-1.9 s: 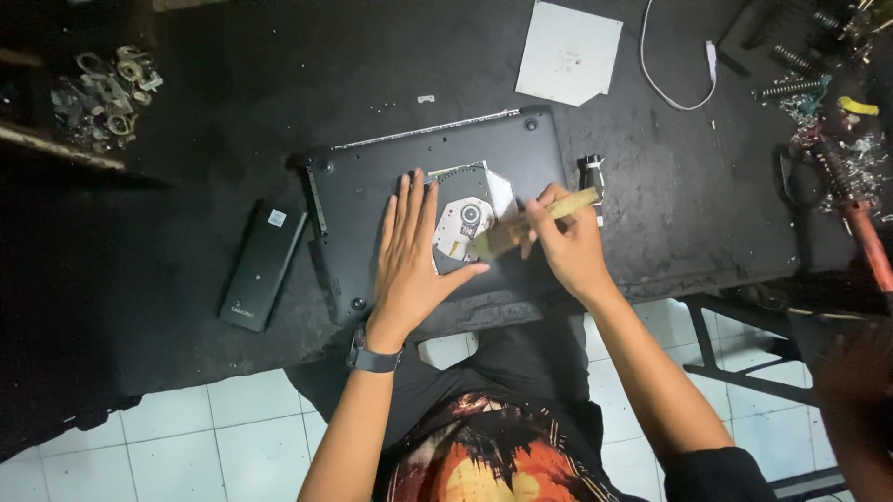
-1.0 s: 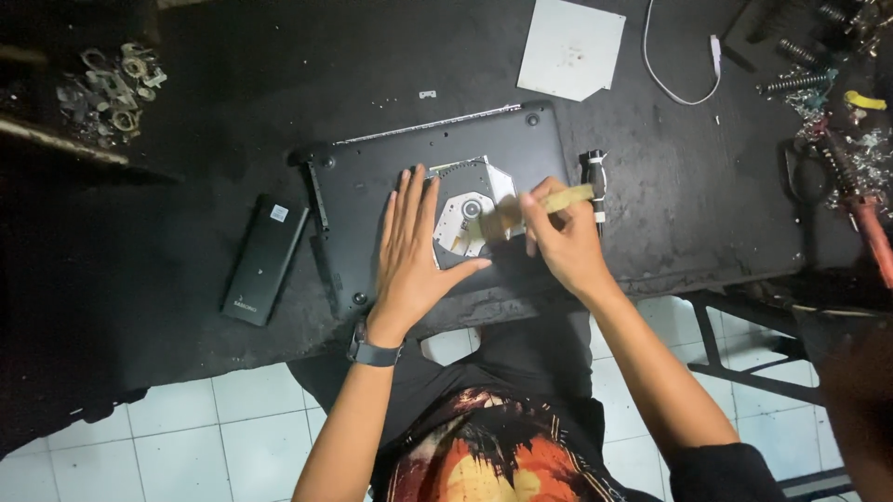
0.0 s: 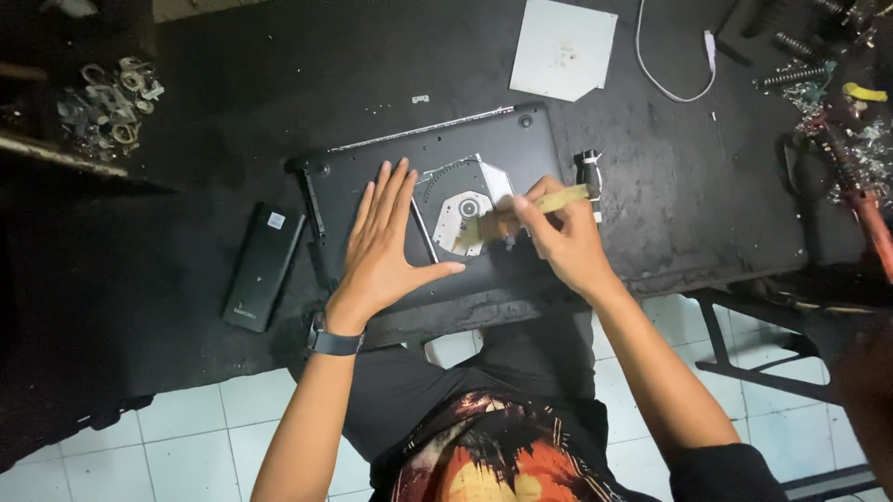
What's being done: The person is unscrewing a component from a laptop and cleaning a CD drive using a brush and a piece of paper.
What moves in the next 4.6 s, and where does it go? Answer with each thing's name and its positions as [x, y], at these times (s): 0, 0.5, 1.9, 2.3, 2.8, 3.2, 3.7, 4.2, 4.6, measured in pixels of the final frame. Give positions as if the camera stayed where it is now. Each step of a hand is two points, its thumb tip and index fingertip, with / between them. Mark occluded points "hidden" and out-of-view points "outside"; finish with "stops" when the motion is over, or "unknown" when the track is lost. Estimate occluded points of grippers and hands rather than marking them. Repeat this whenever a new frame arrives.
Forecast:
wooden-handled paintbrush: [523, 213] [520, 226] [516, 227] [511, 210] [525, 197] [470, 193] [463, 151] [508, 129] [547, 179]
left hand: [464, 274]/[417, 172] [464, 273]/[417, 172] [466, 272]/[417, 171] [465, 274]/[416, 171] [464, 270]/[414, 172] [464, 269]/[413, 169] [460, 271]/[386, 162] [461, 267]/[398, 166] [460, 262]/[406, 167]
right hand: [516, 199]/[516, 215] [494, 212]/[503, 233] [503, 211]/[505, 221] [493, 198]/[498, 209] [506, 186]/[509, 195] [441, 202]/[451, 209] [439, 148]/[448, 157] [484, 142]/[494, 144] [521, 178]/[533, 196]

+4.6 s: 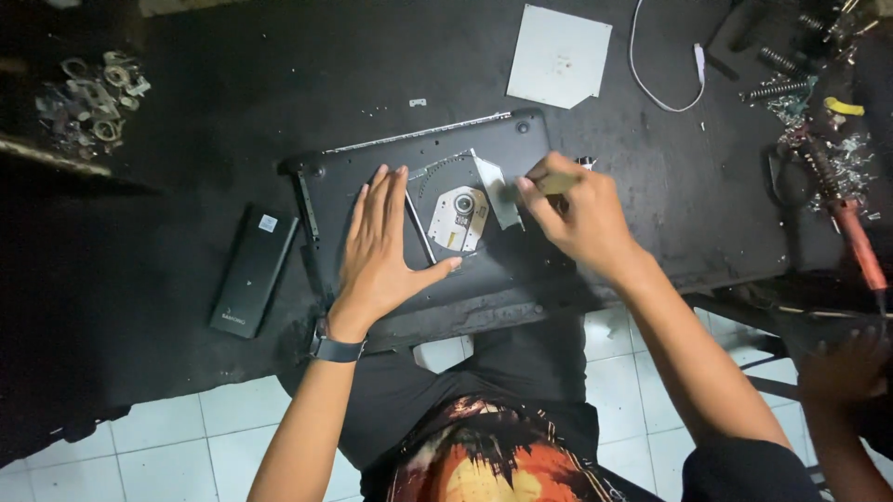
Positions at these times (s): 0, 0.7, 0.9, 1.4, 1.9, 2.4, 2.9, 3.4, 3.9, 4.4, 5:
wooden-handled paintbrush: [547, 184] [479, 203] [456, 188] [452, 147] [467, 150] [477, 141] [450, 162] [458, 223] [509, 217] [528, 146] [466, 154]
right hand: [521, 183]/[532, 201] [459, 205]/[468, 209] [429, 192]/[440, 202] [420, 153]/[429, 163] [451, 166]/[457, 159] [461, 149]/[467, 138] [418, 166]/[429, 170] [429, 231]/[449, 250] [495, 230]/[507, 229] [509, 146]/[525, 144] [435, 155]/[449, 155]

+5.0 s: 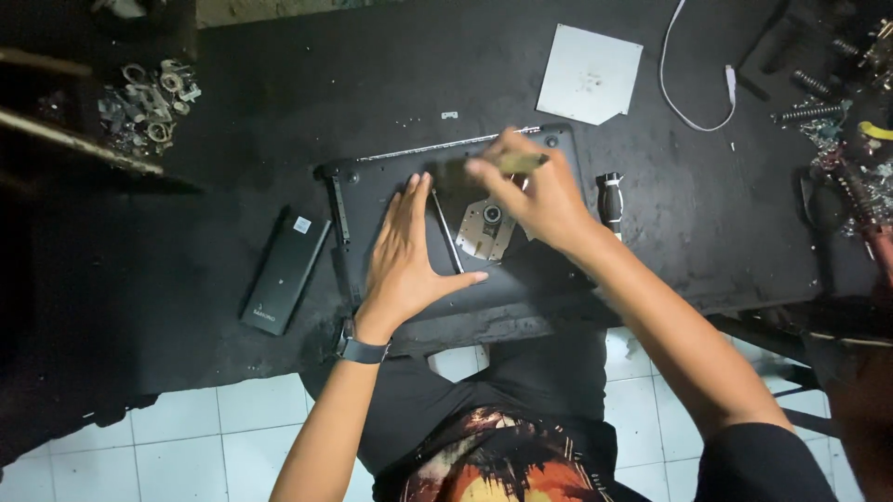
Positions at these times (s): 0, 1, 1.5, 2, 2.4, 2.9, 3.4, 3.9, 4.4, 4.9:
wooden-handled paintbrush: [495, 166] [493, 237] [542, 187] [560, 236] [575, 198] [519, 176] [493, 190] [548, 199] [718, 217] [712, 238]
left hand: [481, 285]/[425, 178] [481, 282]/[428, 178] [480, 284]/[428, 180] [482, 284]/[432, 180] [481, 284]/[432, 179] [483, 281]/[432, 179] [481, 283]/[432, 179] [483, 282]/[434, 182] [477, 281]/[449, 191] [480, 285]/[450, 188]
right hand: [466, 166]/[479, 167] [469, 239]/[478, 239] [518, 186]/[525, 178] [537, 246]/[540, 239] [554, 190]/[569, 194] [499, 181]/[508, 172] [471, 211]/[475, 211] [530, 213]/[532, 214] [718, 220]/[723, 207] [731, 249]/[730, 235]

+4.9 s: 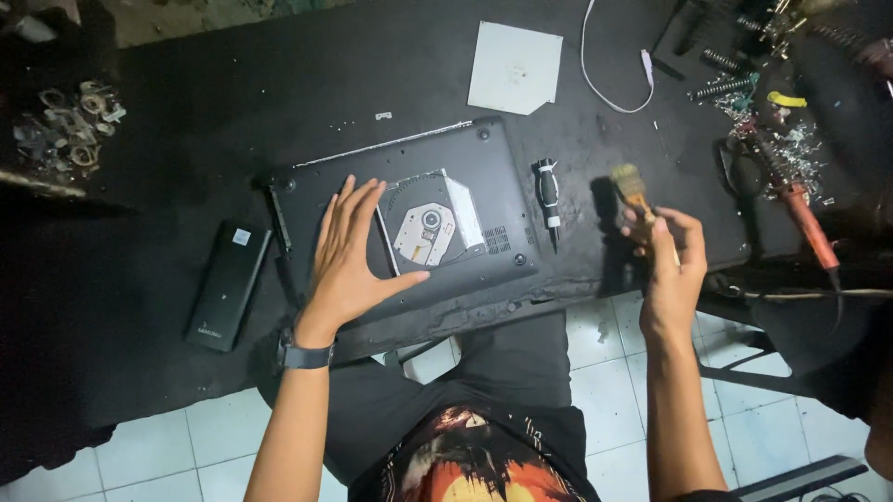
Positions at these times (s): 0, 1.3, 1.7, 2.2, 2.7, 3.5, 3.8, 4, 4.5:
wooden-handled paintbrush: [645, 213] [571, 193] [571, 197] [574, 204] stops
pale grey square drive cover plate: [515, 68] [515, 68] [515, 68] [515, 68] [513, 66] [521, 70] [522, 67] [548, 88] [422, 313]
open laptop CD drive: [430, 222] [387, 206] [387, 205] [396, 205] [400, 206] [408, 214] [411, 212] [401, 194] [401, 194]
left hand: [428, 280]/[387, 186] [410, 247]/[382, 188] [406, 242]/[380, 188] [416, 237]/[361, 176] [414, 240]/[367, 182] [406, 238]/[367, 180] [394, 230]/[366, 181] [348, 217]/[342, 189] [419, 343]/[423, 319]
right hand: [660, 222]/[660, 209] [574, 225]/[593, 210] [581, 235]/[585, 226] [554, 136]/[578, 109] [510, 117]/[503, 19] [515, 120]/[547, 30] [545, 54]/[550, 16] [595, 66]/[627, 50] [578, 222]/[603, 235]

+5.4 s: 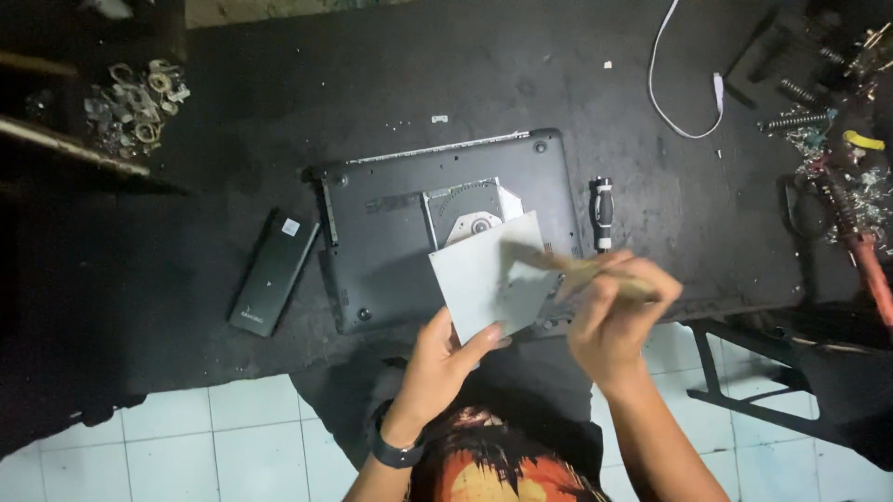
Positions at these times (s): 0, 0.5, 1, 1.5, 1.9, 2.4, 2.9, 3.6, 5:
wooden-handled paintbrush: [579, 271] [545, 284] [573, 280] [592, 285] [532, 284] [528, 309] [480, 329] [499, 285] [569, 305]
pale grey square drive cover plate: [493, 278] [483, 277] [448, 268] [395, 242] [437, 242] [438, 276] [455, 275] [474, 310] [431, 276]
left hand: [496, 330]/[496, 302] [485, 330]/[486, 309] [450, 322]/[451, 290] [383, 280]/[390, 243] [418, 281]/[428, 238] [407, 297]/[459, 267] [385, 283]/[454, 251] [430, 308]/[485, 295] [355, 292]/[400, 247]
right hand: [600, 287]/[607, 285] [568, 283]/[605, 291] [613, 274]/[618, 270] [622, 277]/[627, 273] [571, 263]/[569, 258] [569, 300]/[568, 295] [522, 310]/[515, 294] [530, 281]/[544, 265] [594, 304]/[603, 293]

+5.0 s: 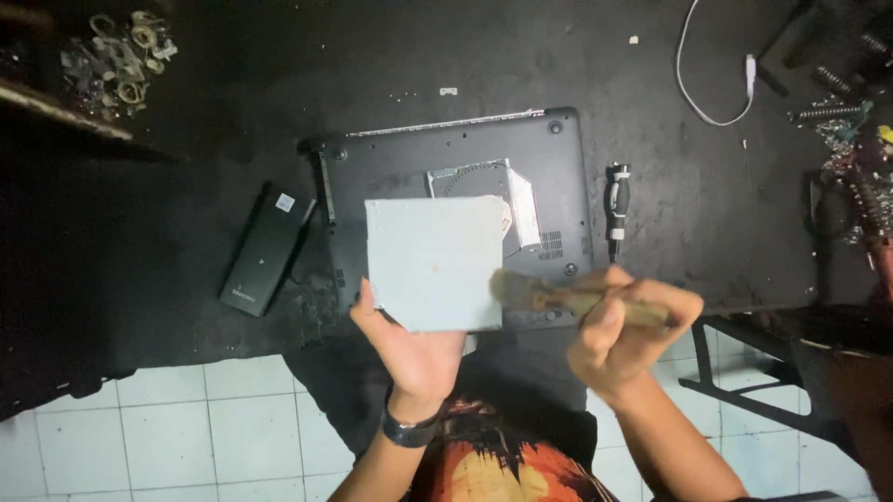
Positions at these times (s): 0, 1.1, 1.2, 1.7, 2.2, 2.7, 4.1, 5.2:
wooden-handled paintbrush: [580, 301] [501, 352] [551, 290] [524, 269] [576, 223] [604, 230] [618, 259] [566, 226]
pale grey square drive cover plate: [435, 264] [487, 284] [487, 286] [485, 296] [473, 289] [455, 288] [450, 272] [483, 290]
left hand: [354, 278]/[402, 230] [403, 283]/[476, 251] [406, 282]/[482, 251] [419, 289]/[488, 265] [406, 283]/[478, 252] [372, 294]/[452, 249] [407, 280]/[432, 233] [487, 302]/[456, 300]
right hand: [609, 303]/[619, 292] [617, 228]/[629, 219] [614, 230]/[626, 211] [502, 307]/[524, 265] [593, 209]/[600, 195] [642, 204]/[651, 209] [670, 238]/[671, 244] [589, 203]/[599, 203]

